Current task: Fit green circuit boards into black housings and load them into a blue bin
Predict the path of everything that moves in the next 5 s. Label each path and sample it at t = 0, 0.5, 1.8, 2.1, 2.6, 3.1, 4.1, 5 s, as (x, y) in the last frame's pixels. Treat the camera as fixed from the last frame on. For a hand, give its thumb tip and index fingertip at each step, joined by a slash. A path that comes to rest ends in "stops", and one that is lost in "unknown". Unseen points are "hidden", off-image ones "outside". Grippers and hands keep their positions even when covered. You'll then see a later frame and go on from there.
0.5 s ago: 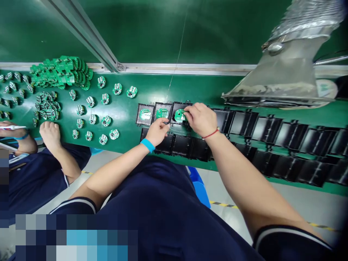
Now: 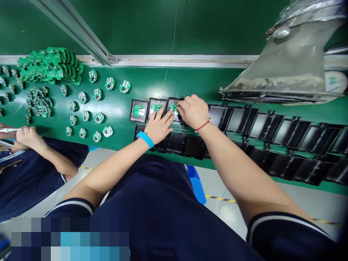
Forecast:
round green circuit board: (108, 131) (108, 131) (108, 131) (108, 131) (108, 131) (109, 132) (137, 144) (138, 135)
left hand: (171, 128)/(174, 116) (175, 129)/(175, 112) (140, 122)/(142, 114) (106, 142)/(106, 142) (113, 139)/(114, 140) (109, 144)/(110, 140) (138, 146)/(136, 149) (138, 146)/(140, 139)
right hand: (178, 107)/(177, 106) (180, 108)/(178, 105) (182, 120)/(176, 113) (140, 133)/(137, 131) (116, 135)/(115, 136) (118, 133)/(117, 135) (143, 143)/(144, 139) (144, 134)/(146, 132)

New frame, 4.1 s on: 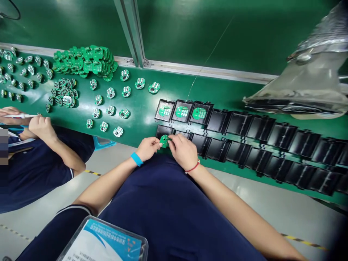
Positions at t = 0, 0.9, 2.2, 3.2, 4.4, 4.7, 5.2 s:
round green circuit board: (164, 141) (161, 134) (165, 134) stops
round green circuit board: (118, 131) (118, 131) (118, 131) (118, 131) (121, 126) (122, 127) (143, 130)
left hand: (162, 144)/(159, 147) (159, 145)/(161, 138) (160, 143)/(163, 137) (114, 134)/(115, 135) (120, 132)/(120, 127) (121, 132)/(121, 127) (137, 134)/(138, 136)
right hand: (169, 141)/(168, 138) (166, 133)/(166, 132) (171, 145)/(167, 138) (133, 142)/(131, 142) (128, 126)/(128, 128) (131, 127)/(130, 129) (151, 133)/(150, 131)

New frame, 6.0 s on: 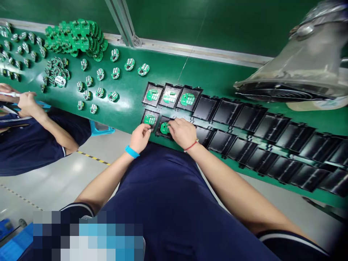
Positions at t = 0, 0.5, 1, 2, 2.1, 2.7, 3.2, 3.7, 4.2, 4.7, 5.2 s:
round green circuit board: hidden hidden hidden (116, 109) (116, 109) (116, 109) (120, 110) (125, 113) (163, 119) (206, 109) (204, 109)
left hand: (149, 131)/(151, 129) (160, 140)/(165, 132) (160, 140)/(165, 129) (160, 137)/(164, 129) (160, 137)/(164, 128) (110, 113)/(111, 112) (117, 110)/(117, 111) (121, 117)/(124, 113) (161, 119)/(157, 122) (187, 119)/(186, 115) (195, 124)/(199, 116)
right hand: (169, 127)/(169, 126) (167, 126)/(168, 125) (168, 126)/(169, 124) (171, 137)/(168, 130) (171, 136)/(168, 130) (146, 124)/(143, 123) (125, 110)/(125, 113) (133, 112)/(132, 114) (171, 117)/(171, 112) (212, 109)/(211, 108) (209, 106)/(206, 106)

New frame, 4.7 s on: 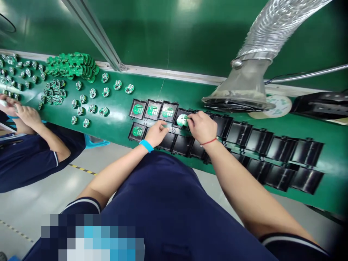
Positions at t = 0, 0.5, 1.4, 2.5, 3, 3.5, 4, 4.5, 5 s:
round green circuit board: (104, 111) (104, 111) (104, 111) (104, 111) (107, 111) (143, 135) (170, 143) (165, 140) (166, 140)
left hand: (168, 130)/(167, 126) (176, 133)/(179, 127) unknown
right hand: (187, 120)/(187, 119) (186, 118)/(185, 118) (190, 129)/(185, 124) (184, 129)/(180, 126) (158, 137)/(154, 135) (147, 131)/(146, 135) (173, 141)/(173, 140) (168, 140)/(168, 138) (168, 139)/(168, 139)

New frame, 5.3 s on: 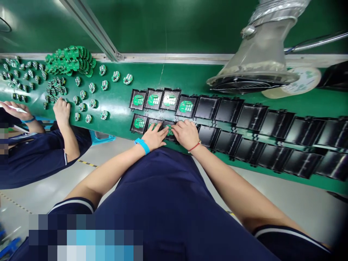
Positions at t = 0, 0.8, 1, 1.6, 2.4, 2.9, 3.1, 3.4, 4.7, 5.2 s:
round green circuit board: (104, 115) (104, 115) (104, 115) (104, 115) (105, 115) (123, 121) (153, 136) (173, 143) (188, 134) (188, 133)
left hand: (165, 143)/(169, 131) (166, 143)/(169, 131) (166, 143)/(169, 131) (164, 140)/(169, 132) (105, 116)/(103, 120) (120, 120)/(119, 121) (148, 132)/(146, 135) (167, 140)/(169, 140) (179, 148)/(185, 135) (177, 147)/(185, 136)
right hand: (172, 129)/(172, 127) (176, 139)/(172, 134) (176, 138)/(172, 134) (177, 139)/(172, 134) (165, 134)/(161, 131) (159, 131)/(154, 130) (156, 132)/(155, 134) (174, 140)/(174, 140) (194, 137)/(190, 131) (193, 143)/(188, 136)

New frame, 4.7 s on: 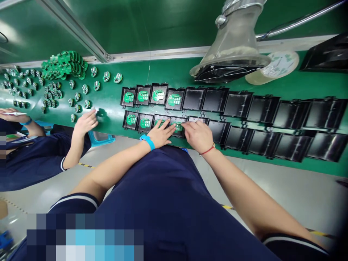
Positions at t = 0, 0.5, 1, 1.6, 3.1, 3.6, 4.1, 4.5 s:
round green circuit board: hidden (100, 112) (100, 112) (100, 112) (100, 112) (102, 112) (114, 114) (164, 131)
left hand: (171, 142)/(176, 129) (169, 141)/(176, 129) (170, 140)/(176, 129) (171, 135)/(176, 129) (105, 116)/(103, 119) (105, 115)/(102, 119) (114, 116)/(113, 118) (156, 132)/(155, 135)
right hand: (184, 130)/(181, 125) (184, 136)/(179, 130) (183, 137)/(178, 129) (182, 136)/(178, 130) (167, 125)/(166, 124) (168, 124)/(167, 122) (147, 118)/(146, 117) (167, 128)/(165, 129)

